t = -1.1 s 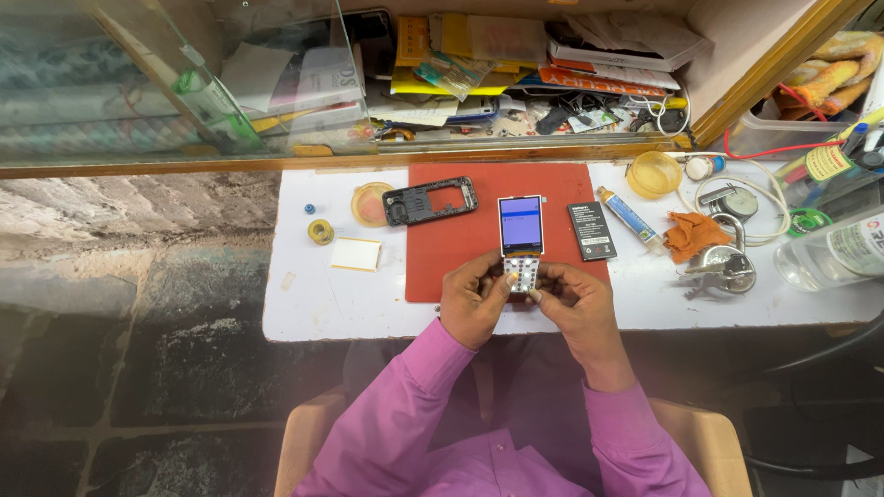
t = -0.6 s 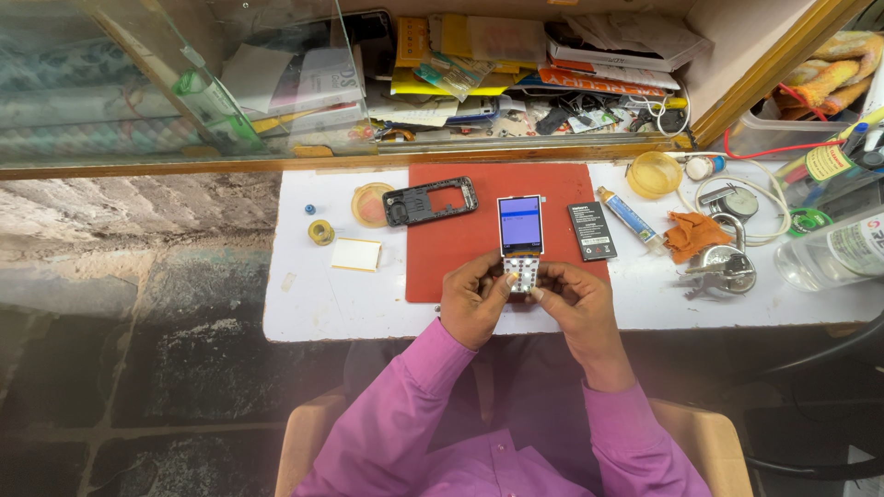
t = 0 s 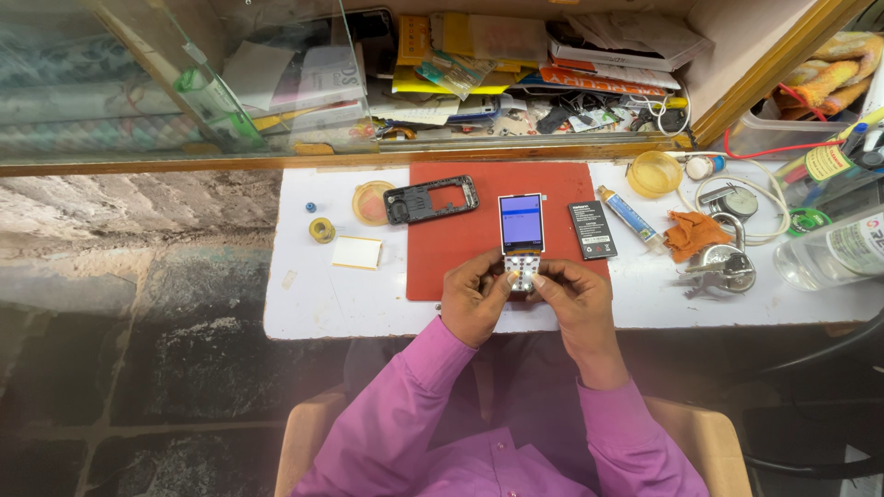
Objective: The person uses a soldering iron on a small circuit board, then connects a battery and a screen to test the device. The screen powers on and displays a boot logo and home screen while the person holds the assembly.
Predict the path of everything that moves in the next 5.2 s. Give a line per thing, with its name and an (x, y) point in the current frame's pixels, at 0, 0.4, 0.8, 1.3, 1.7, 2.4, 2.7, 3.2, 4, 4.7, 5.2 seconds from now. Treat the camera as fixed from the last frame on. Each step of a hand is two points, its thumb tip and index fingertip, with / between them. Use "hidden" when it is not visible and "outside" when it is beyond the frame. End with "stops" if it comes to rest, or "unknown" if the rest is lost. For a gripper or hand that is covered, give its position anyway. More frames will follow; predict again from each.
phone circuit board with screen: (522, 246) (517, 244) (520, 245) (521, 245) (520, 244) (521, 245) (520, 245) (524, 246) (529, 246) (484, 257) (489, 256)
left hand: (514, 276)/(513, 250) (510, 272)/(510, 246) (513, 275)/(512, 248) (513, 275)/(512, 250) (513, 274)/(512, 247) (513, 275)/(513, 249) (513, 274)/(512, 249) (514, 276)/(513, 247) (517, 275)/(519, 248) (486, 254)/(501, 257) (484, 260)/(494, 261)
right hand: (537, 281)/(533, 269) (522, 288)/(525, 263) (514, 285)/(517, 267) (515, 285)/(517, 272) (525, 283)/(520, 269) (536, 274)/(525, 268) (535, 273)/(525, 267) (528, 275)/(523, 260) (526, 261)/(530, 239) (508, 277)/(506, 252) (508, 281)/(509, 254)

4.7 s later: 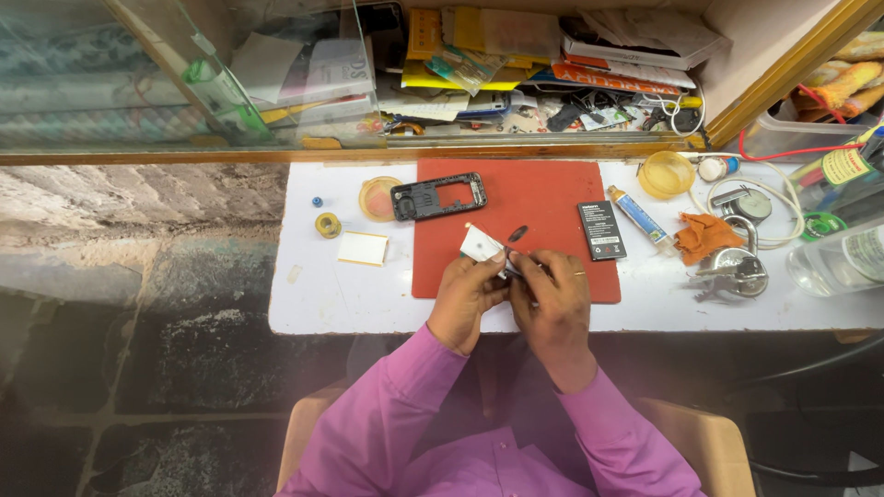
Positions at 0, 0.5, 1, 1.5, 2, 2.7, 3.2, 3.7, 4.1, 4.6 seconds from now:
phone circuit board with screen: (493, 257) (498, 255) (494, 255) (485, 243) (507, 246) (522, 257) stops
black and white phone battery: hidden (520, 266) (544, 237) (556, 210) stops
left hand: (495, 253)/(511, 257) (493, 259)/(503, 261) (479, 245)/(497, 251) (481, 254)/(490, 240) (489, 253)/(489, 232) (493, 251)/(486, 239) (496, 270)/(491, 242) (496, 269)/(491, 241) (494, 272)/(491, 243) (494, 280)/(490, 263)
right hand: (517, 277)/(516, 252) (517, 282)/(520, 254) (540, 255)/(551, 234) (546, 232)/(552, 217) (535, 261)/(534, 239) (550, 258)/(544, 240) stops

